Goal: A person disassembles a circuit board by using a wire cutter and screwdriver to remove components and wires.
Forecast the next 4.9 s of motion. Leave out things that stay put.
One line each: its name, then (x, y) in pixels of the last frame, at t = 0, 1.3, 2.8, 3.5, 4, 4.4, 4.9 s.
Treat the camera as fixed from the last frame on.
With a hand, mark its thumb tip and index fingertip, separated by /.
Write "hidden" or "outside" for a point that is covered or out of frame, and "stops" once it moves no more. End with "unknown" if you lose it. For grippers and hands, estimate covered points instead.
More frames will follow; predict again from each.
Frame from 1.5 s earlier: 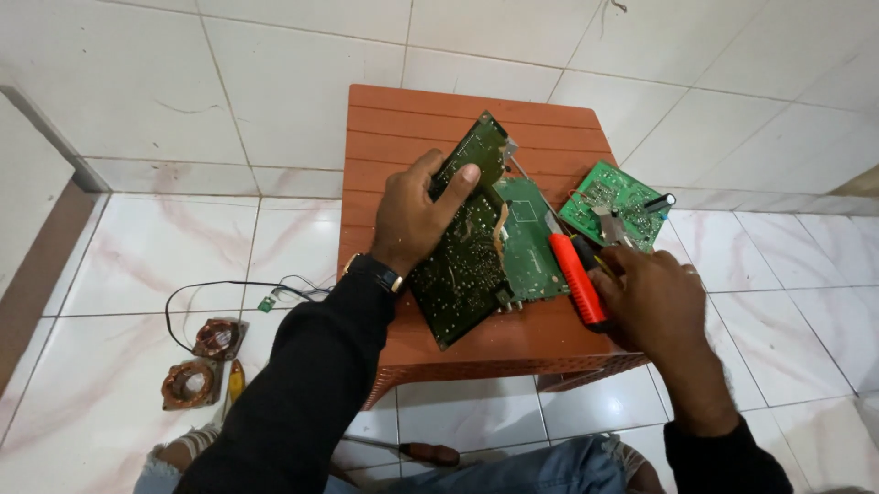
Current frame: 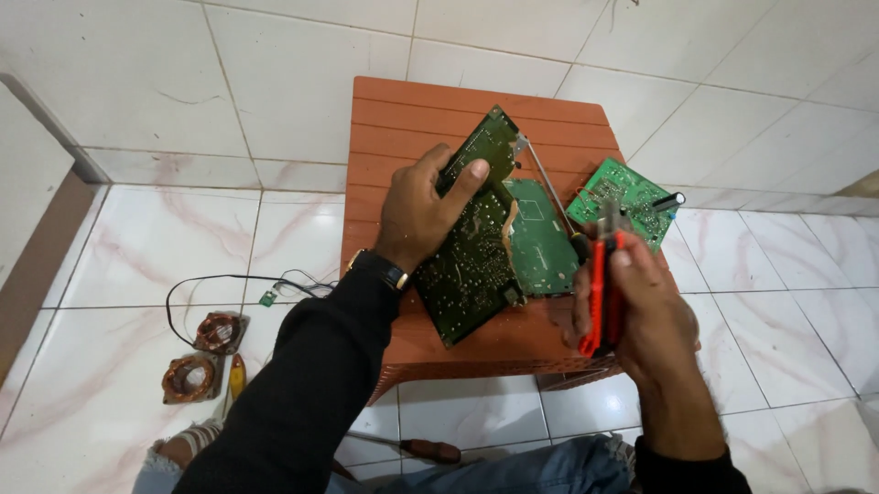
red and black utility knife: (602, 285) (538, 223) (539, 241) (534, 232) stops
right hand: (625, 254)/(596, 229) (534, 214)/(522, 236) (499, 229)/(508, 229) (497, 225)/(504, 244) (486, 220)/(516, 227) stops

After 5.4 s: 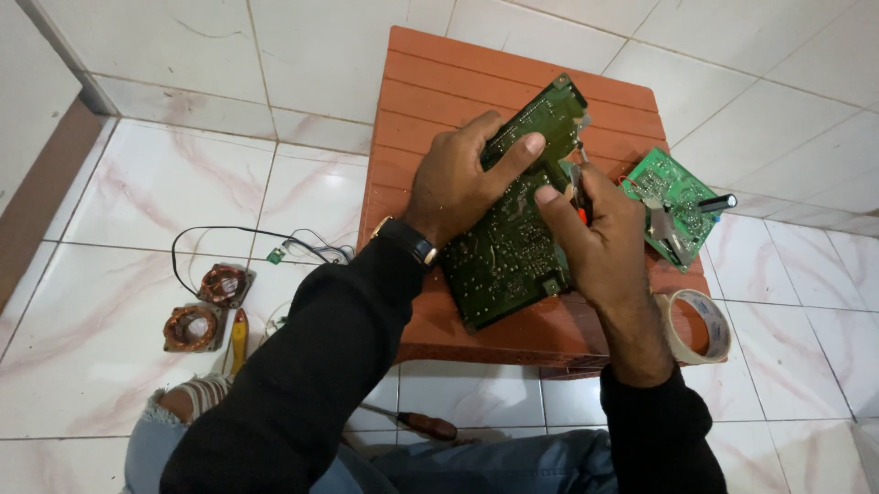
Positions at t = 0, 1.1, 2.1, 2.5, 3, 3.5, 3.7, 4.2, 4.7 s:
right hand: (538, 191)/(552, 218) (538, 197)/(565, 211) (546, 188)/(558, 210) (542, 189)/(558, 217) (537, 197)/(566, 209) (555, 189)/(559, 218) (558, 188)/(564, 223) (554, 195)/(563, 217) (554, 199)/(561, 225)

